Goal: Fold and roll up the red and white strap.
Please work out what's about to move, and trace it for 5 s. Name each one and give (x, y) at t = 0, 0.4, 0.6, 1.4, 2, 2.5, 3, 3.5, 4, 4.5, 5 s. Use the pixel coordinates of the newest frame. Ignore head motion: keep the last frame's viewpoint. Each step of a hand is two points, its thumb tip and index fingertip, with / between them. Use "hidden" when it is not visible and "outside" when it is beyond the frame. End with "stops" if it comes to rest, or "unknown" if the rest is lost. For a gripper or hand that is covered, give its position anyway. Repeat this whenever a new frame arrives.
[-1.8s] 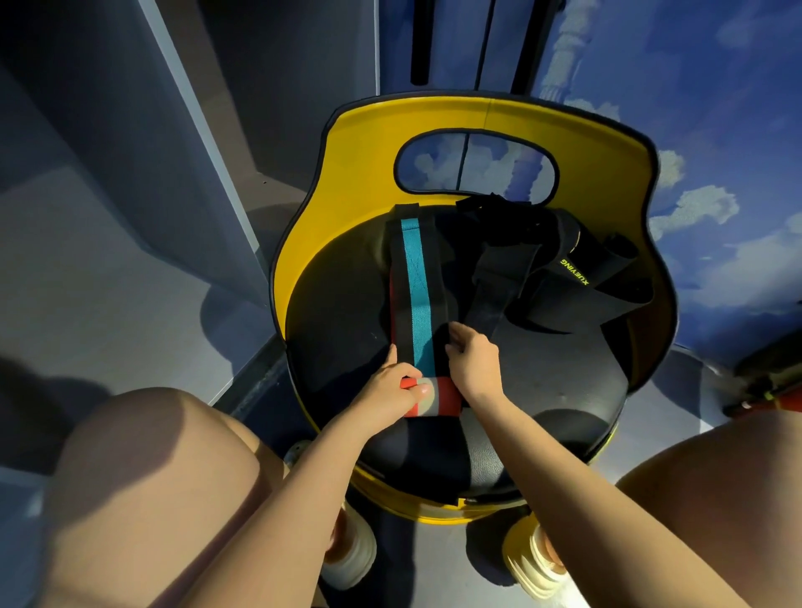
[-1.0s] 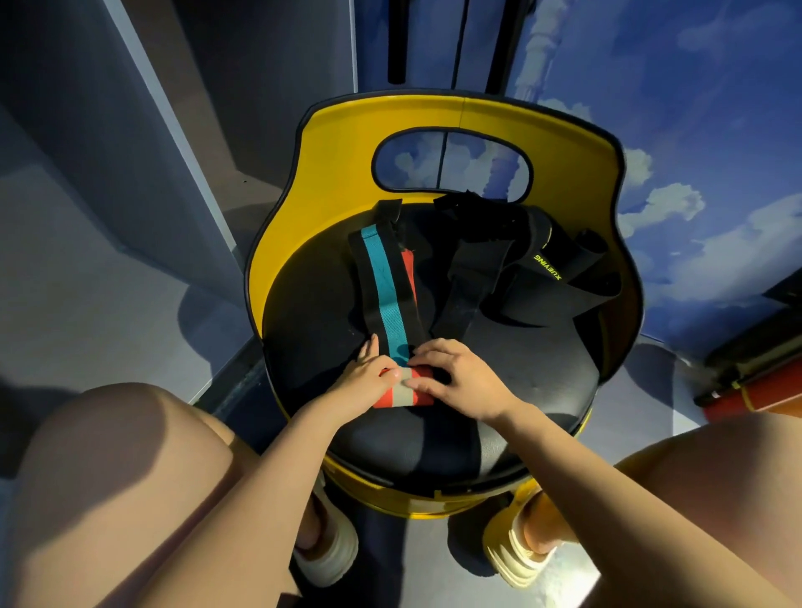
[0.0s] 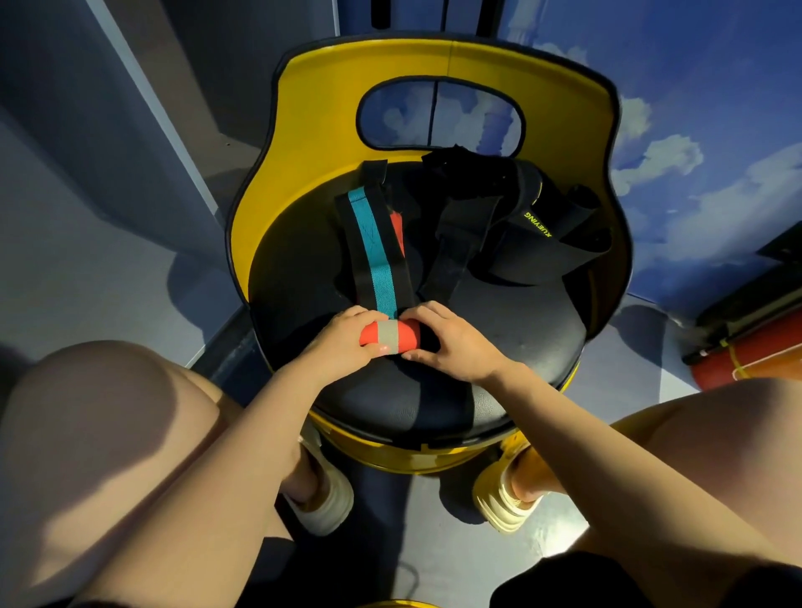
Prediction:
left hand: (386, 343)/(386, 311) (390, 346)/(384, 305) (391, 339)/(384, 311) (385, 331)/(373, 303) (382, 344)/(381, 305) (381, 323)/(368, 304) (381, 316)/(368, 307) (377, 310)/(364, 303) (390, 336)/(383, 303) (391, 319)/(387, 311) (393, 321)/(393, 303)
right hand: (401, 355)/(397, 317) (403, 334)/(399, 313) (407, 327)/(406, 313) (405, 326)/(413, 303) (406, 309)/(420, 296) (400, 312)/(407, 302) (401, 348)/(397, 306) (395, 337)/(397, 299) (400, 318)/(400, 310) (394, 351)/(394, 311) (393, 356)/(398, 302)

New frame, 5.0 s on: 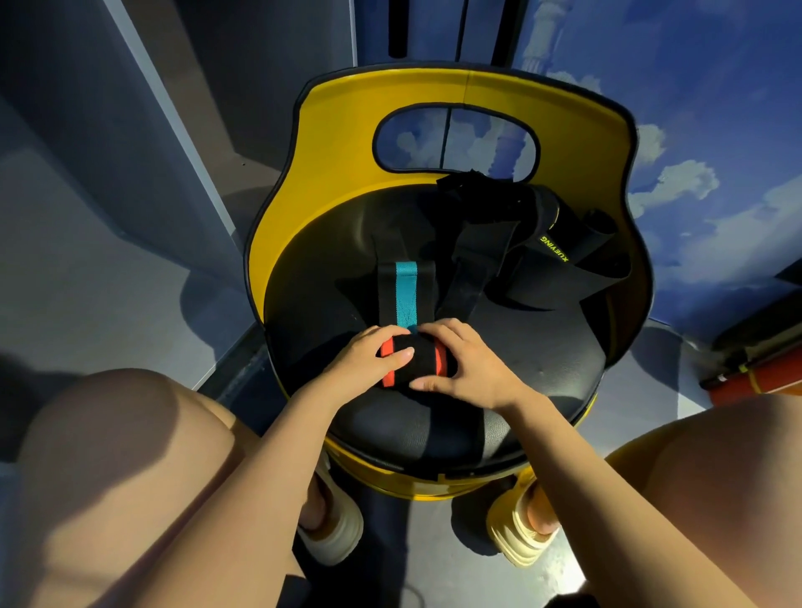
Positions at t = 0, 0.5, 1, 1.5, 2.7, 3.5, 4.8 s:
left hand: (410, 347)/(410, 328) (419, 365)/(414, 327) (411, 347)/(412, 322) (421, 379)/(415, 326) (420, 355)/(411, 328) (421, 386)/(413, 323) (416, 349)/(410, 318)
right hand: (411, 383)/(416, 327) (414, 373)/(411, 332) (420, 379)/(421, 328) (422, 335)/(425, 348) (421, 272)/(419, 260) (423, 377)/(415, 341) (421, 378)/(425, 314)

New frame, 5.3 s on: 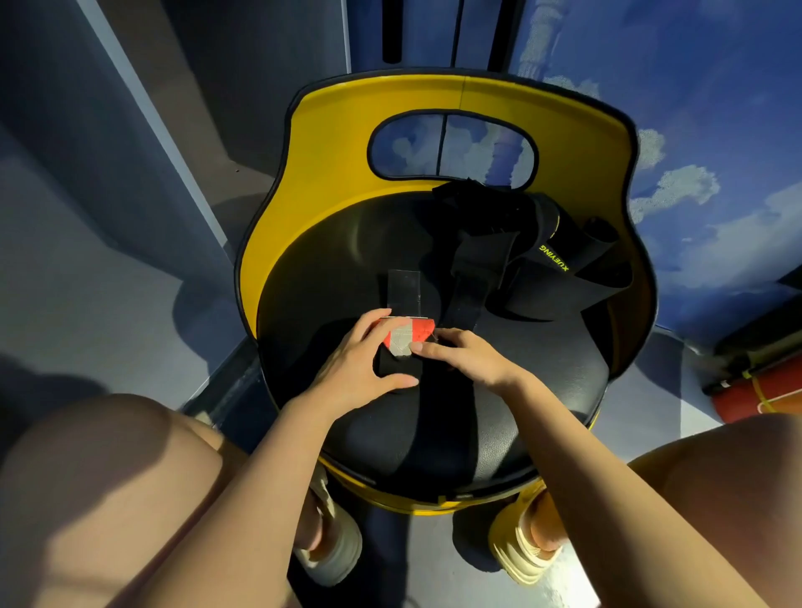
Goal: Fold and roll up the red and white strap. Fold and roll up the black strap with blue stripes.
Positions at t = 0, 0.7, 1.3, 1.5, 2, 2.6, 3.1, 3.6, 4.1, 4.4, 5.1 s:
red-white and black-blue strap bundle: (406, 343) (399, 306) (401, 273) (396, 261) (365, 248) (292, 213) (275, 202) (282, 205) (333, 185) stops
long black strap: (476, 273) (476, 273) (476, 273) (476, 273) (476, 273) (476, 273) (476, 273) (476, 273) (476, 273) (480, 265) (489, 242)
left hand: (413, 375)/(405, 317) (410, 324)/(401, 286) (407, 323)/(404, 258) (400, 310)/(389, 255) (373, 296)/(351, 256) (321, 277)/(304, 232) (278, 259)/(294, 205) (265, 252)/(294, 203) (353, 223)/(375, 193) (455, 274)/(447, 263) (465, 233)/(476, 232)
right hand: (408, 346)/(408, 337) (406, 348)/(410, 286) (397, 300)/(403, 290) (394, 299)/(405, 280) (382, 308)/(384, 269) (303, 275)/(327, 236) (311, 264)/(308, 222) (306, 260)/(308, 227) (387, 266)/(386, 223) (477, 267)/(466, 262) (517, 220)/(510, 215)

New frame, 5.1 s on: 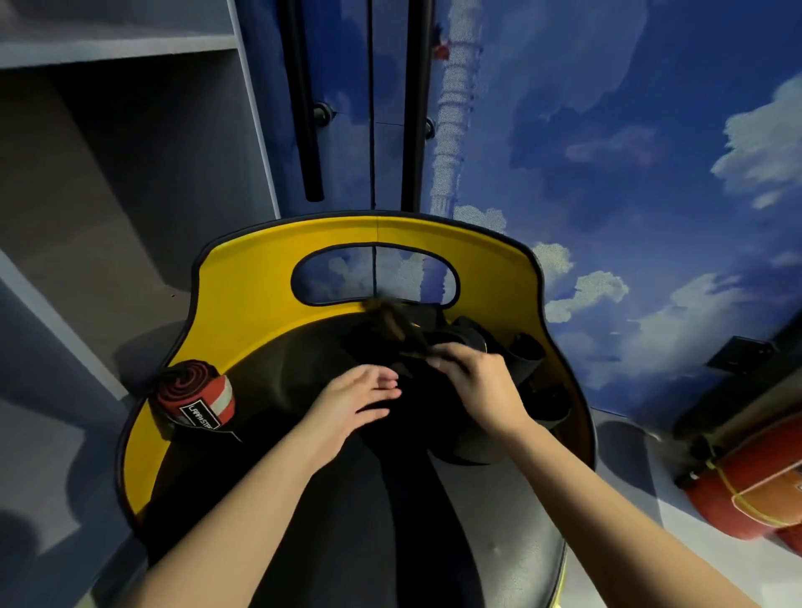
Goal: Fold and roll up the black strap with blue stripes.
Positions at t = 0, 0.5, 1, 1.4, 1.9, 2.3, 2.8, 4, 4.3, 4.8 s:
black strap with yellow logo: (403, 331) (429, 289) (419, 281) (406, 331) (420, 336) (413, 319) hidden (380, 330) stops
long black strap: (409, 383) (410, 369) (374, 326) (318, 309) (313, 317) (333, 290) (351, 303) (355, 363) (344, 346) (359, 348)
left hand: (383, 379)/(395, 376) (408, 326)/(393, 303) (358, 289)/(369, 292) (280, 287)/(292, 295) (285, 268)/(298, 270) (316, 233)/(327, 241) (340, 261)/(352, 267) (326, 344)/(328, 353) (373, 375)/(352, 359) (343, 314)/(325, 317)
right hand: (435, 359)/(428, 353) (433, 316)/(425, 310) (389, 321)/(374, 292) (424, 359)/(437, 326) (436, 376)/(449, 341) (407, 324)/(411, 316) (374, 277)/(364, 265) (361, 349)/(350, 337) (362, 321)/(360, 309) (375, 351)/(377, 352)

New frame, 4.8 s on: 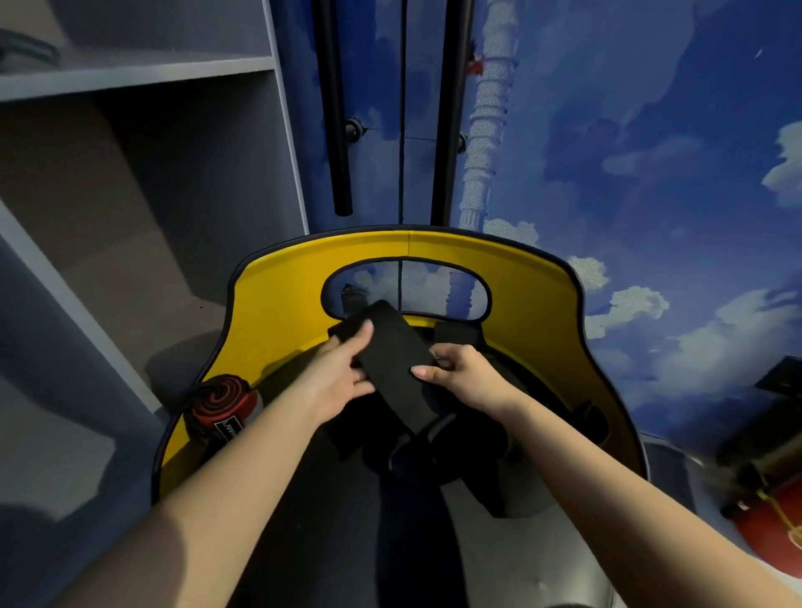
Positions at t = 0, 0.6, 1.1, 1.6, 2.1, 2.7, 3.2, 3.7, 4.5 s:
black strap with yellow logo: (421, 349) (421, 349) (425, 370) (439, 361) (418, 363) hidden hidden hidden hidden
long black strap: (395, 366) (378, 482) (369, 476) (356, 481) (317, 570) stops
long black strap: hidden (451, 468) (451, 468) (451, 468) (438, 414) (483, 369) (457, 342) (379, 395) (345, 352)
left hand: (379, 331)/(358, 333) (379, 446)/(358, 444) (356, 464)/(352, 463) (388, 412)/(375, 371) (419, 369)/(389, 359) (412, 397)/(407, 389) (434, 407)/(444, 410) (389, 331)/(386, 346) (347, 351)/(341, 327)
right hand: (411, 369)/(414, 370) (380, 430)/(385, 432) (433, 385)/(440, 356) (471, 343)/(469, 337) (443, 370)/(442, 367) (483, 333)/(486, 328) (446, 259)/(444, 265) (415, 333)/(402, 336) (379, 349)/(380, 334)

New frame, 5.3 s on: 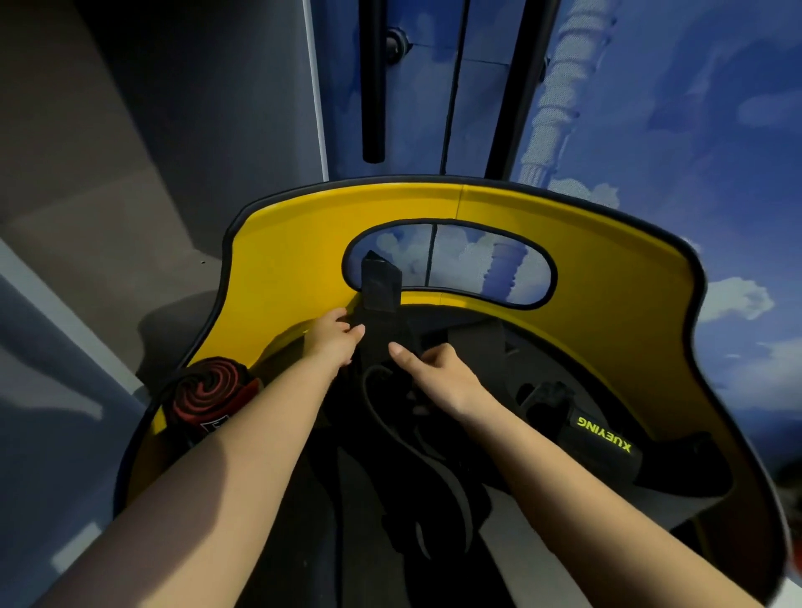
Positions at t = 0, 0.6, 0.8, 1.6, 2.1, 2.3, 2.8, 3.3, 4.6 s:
long black strap: (395, 395) (388, 409) (391, 423) (379, 497) (388, 511) (389, 528) (384, 531) (386, 530) (392, 514)
left hand: (359, 326)/(342, 308) (355, 372)/(344, 387) (375, 394)/(371, 402) (354, 572)/(349, 538) outside/(351, 575) outside outside outside outside
right hand: (387, 341)/(413, 359) (401, 431)/(405, 420) (398, 410)/(403, 407) (432, 588)/(417, 562) outside/(438, 603) outside outside outside outside

